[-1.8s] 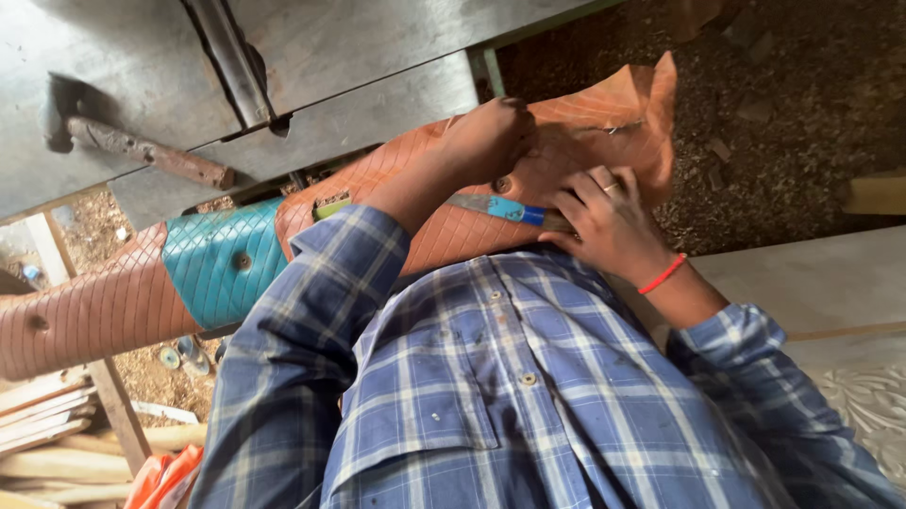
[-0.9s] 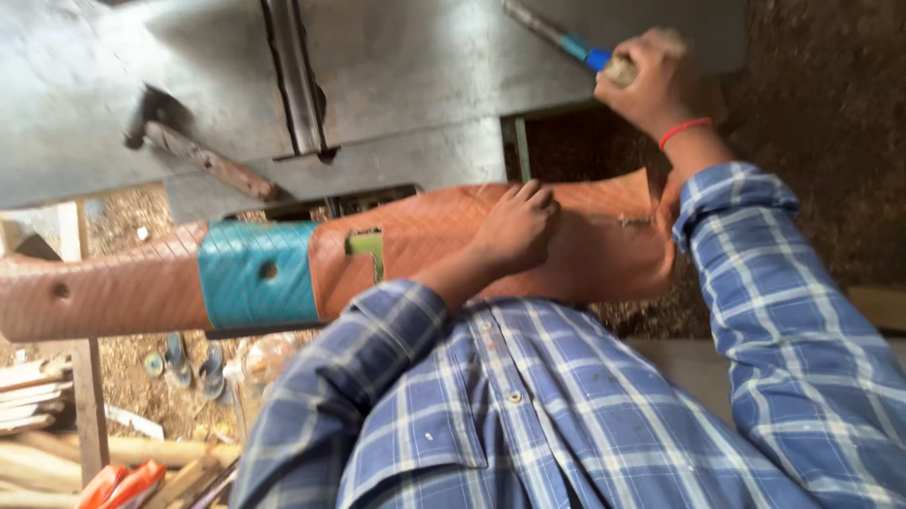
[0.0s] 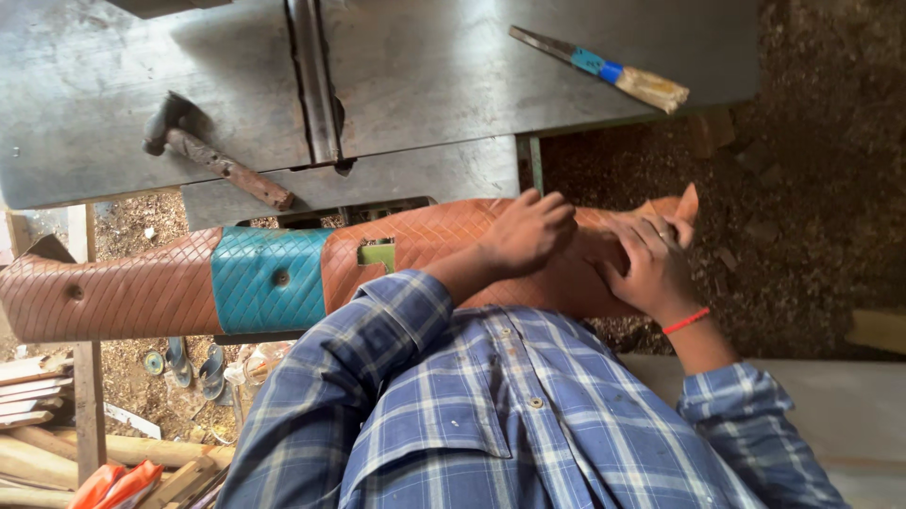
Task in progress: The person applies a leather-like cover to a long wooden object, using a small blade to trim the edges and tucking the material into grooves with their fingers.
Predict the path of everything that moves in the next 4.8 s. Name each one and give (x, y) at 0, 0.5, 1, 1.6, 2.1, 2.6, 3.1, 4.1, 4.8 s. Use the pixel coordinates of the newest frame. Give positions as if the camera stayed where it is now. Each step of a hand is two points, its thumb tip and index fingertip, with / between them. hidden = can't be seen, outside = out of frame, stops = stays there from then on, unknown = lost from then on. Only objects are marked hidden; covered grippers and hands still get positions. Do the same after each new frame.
left hand: (561, 243)/(562, 235) (560, 249)/(557, 238) (557, 246)/(564, 243) (568, 235)/(542, 227) (565, 249)/(571, 239) (578, 256)/(579, 246) (566, 245)/(570, 237) (529, 206)/(530, 199) (475, 202)/(468, 196)
right hand: (599, 260)/(607, 219) (588, 246)/(603, 221) (586, 246)/(601, 221) (588, 250)/(604, 225) (586, 248)/(603, 227) (592, 249)/(603, 225) (589, 250)/(603, 226) (579, 256)/(591, 235) (550, 226)/(557, 232)

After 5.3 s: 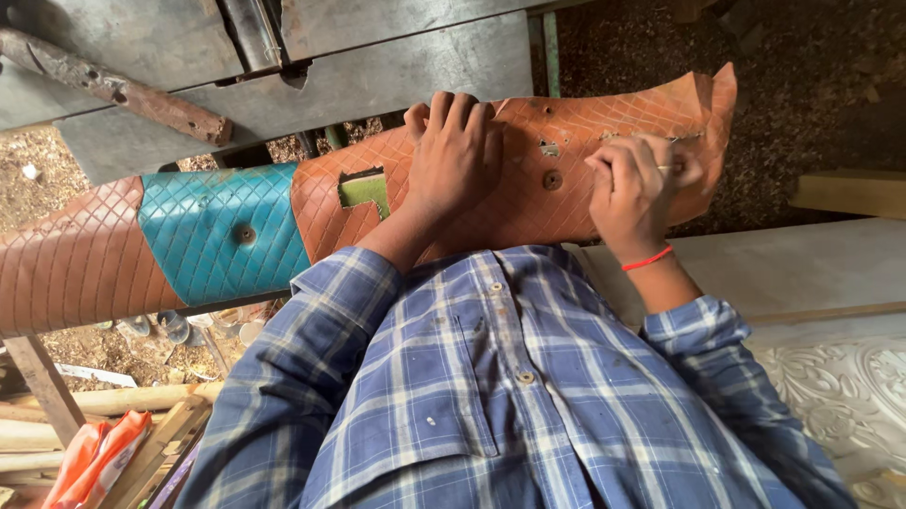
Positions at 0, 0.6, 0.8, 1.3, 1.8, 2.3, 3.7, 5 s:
left hand: (496, 128)/(488, 117) (495, 129)/(487, 112) (494, 127)/(485, 116) (493, 127)/(483, 112) (493, 126)/(485, 111) (491, 126)/(483, 113) (481, 134)/(487, 106) (598, 191)/(605, 173)
right hand: (601, 154)/(607, 159) (604, 159)/(608, 151) (590, 149)/(596, 154) (599, 157)/(608, 135) (594, 149)/(600, 156) (588, 152)/(597, 161) (625, 148)/(631, 155) (615, 168)/(615, 155)

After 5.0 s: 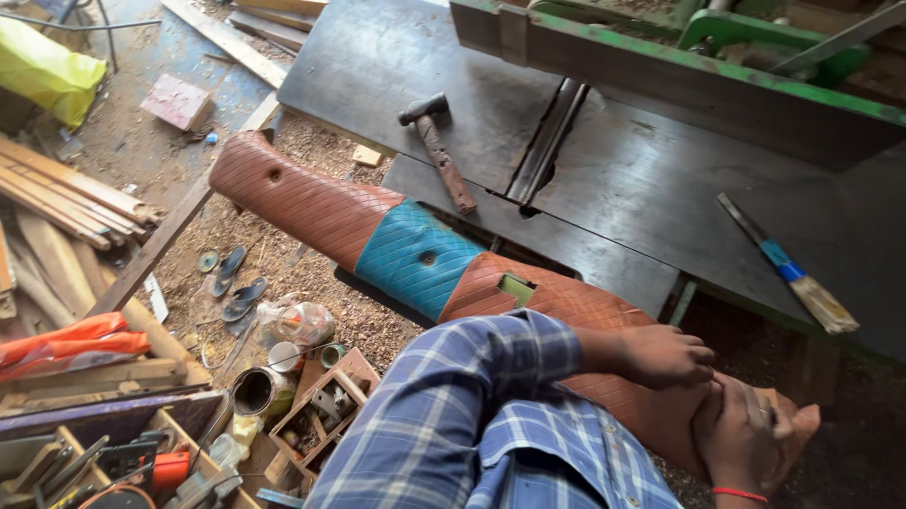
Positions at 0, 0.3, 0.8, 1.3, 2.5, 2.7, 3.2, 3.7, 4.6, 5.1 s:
chisel with blue band and wooden handle: (786, 264) (786, 264) (786, 264) (786, 264) (786, 264) (786, 264) hidden hidden (894, 343) (861, 289)
left hand: (696, 388)/(708, 381) (682, 383)/(689, 377) (680, 378)/(686, 367) (658, 339)/(682, 333) (713, 300)/(731, 299) (722, 256)/(719, 248) (625, 244)/(637, 230) (707, 373)/(731, 364) (738, 431)/(741, 417) (723, 431)/(725, 421)
right hand: (716, 385)/(718, 381) (714, 384)/(711, 381) (705, 372)/(705, 369) (693, 363)/(696, 358) (713, 355)/(714, 345) (714, 357)/(719, 348) unknown

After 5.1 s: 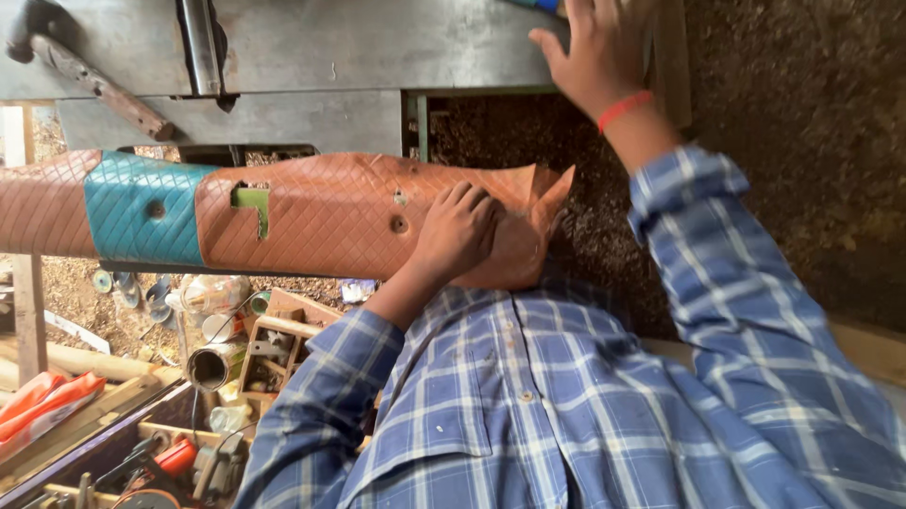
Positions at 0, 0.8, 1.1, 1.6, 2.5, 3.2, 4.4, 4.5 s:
left hand: (496, 223)/(495, 213) (516, 211)/(530, 201) (522, 196)/(526, 185) (490, 168)/(495, 162) (485, 157)/(478, 151) (481, 154)/(476, 150) (483, 159)/(480, 153) (483, 162)/(480, 154)
right hand: (536, 35)/outside (539, 230)/(558, 179) (539, 228)/(559, 179) (534, 214)/(542, 190) (544, 202)/(536, 198) (543, 194)/(550, 197) (549, 199)/(538, 198) (549, 195)/(540, 196)

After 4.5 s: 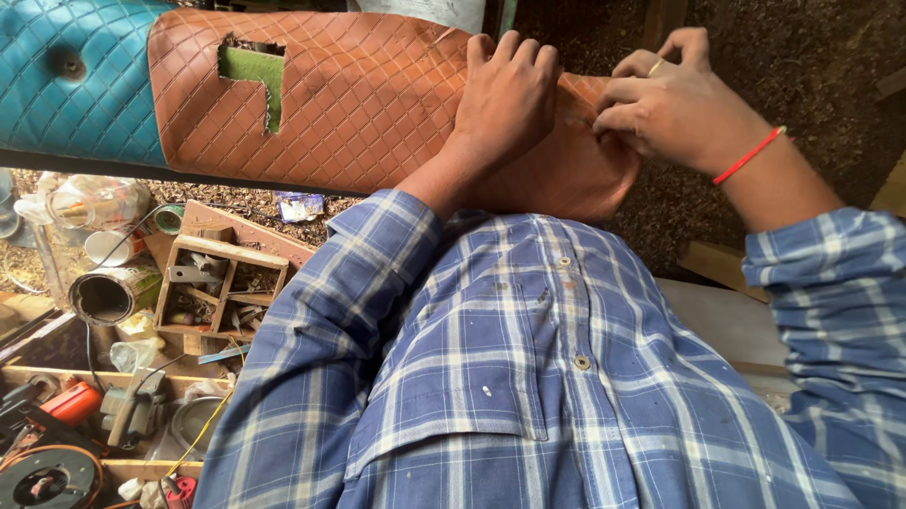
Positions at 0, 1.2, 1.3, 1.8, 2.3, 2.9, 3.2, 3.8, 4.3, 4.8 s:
left hand: (546, 80)/(542, 69) (548, 68)/(543, 61) (551, 71)/(542, 60) (591, 107)/(564, 71) (594, 85)/(590, 51) (587, 82)/(585, 46) (589, 84)/(583, 48) (587, 80)/(609, 43) (581, 129)/(612, 127) (575, 140)/(563, 127)
right hand: (619, 130)/(607, 131) (618, 126)/(622, 129) (611, 128)/(617, 134) (596, 128)/(604, 128) (627, 115)/(619, 123) (616, 122)/(612, 120) (612, 125)/(615, 127) (621, 132)/(645, 116) (597, 118)/(603, 107) (588, 124)/(590, 122)

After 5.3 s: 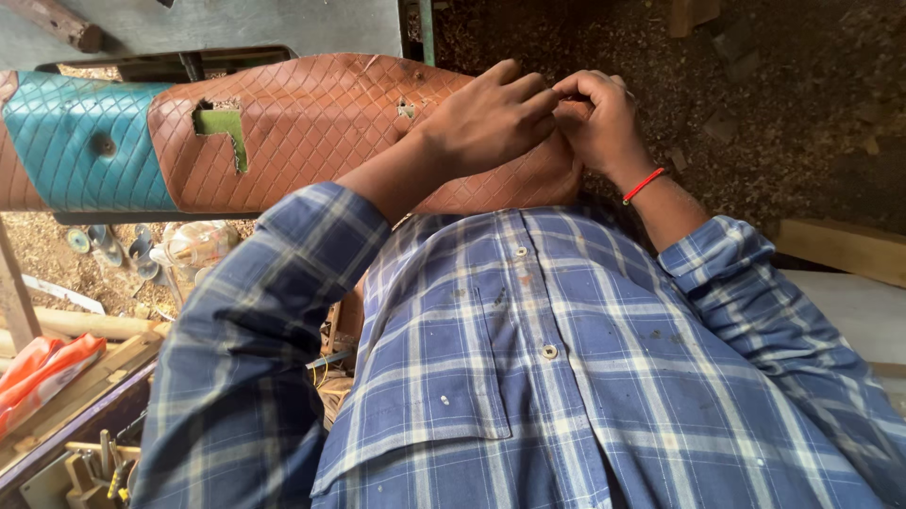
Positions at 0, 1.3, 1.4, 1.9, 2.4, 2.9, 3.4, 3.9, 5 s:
left hand: (535, 131)/(536, 121) (536, 127)/(542, 118) (536, 125)/(531, 116) (530, 120)/(526, 108) (533, 119)/(529, 113) (526, 122)/(524, 108) (536, 119)/(531, 100) (635, 186)/(644, 154) (610, 208)/(604, 193)
right hand: (556, 107)/(558, 95) (545, 112)/(551, 103) (542, 112)/(550, 102) (546, 100)/(553, 100) (543, 103)/(552, 101) (538, 108)/(543, 107) (586, 88)/(582, 86) (670, 155)/(661, 167) (637, 189)/(643, 187)

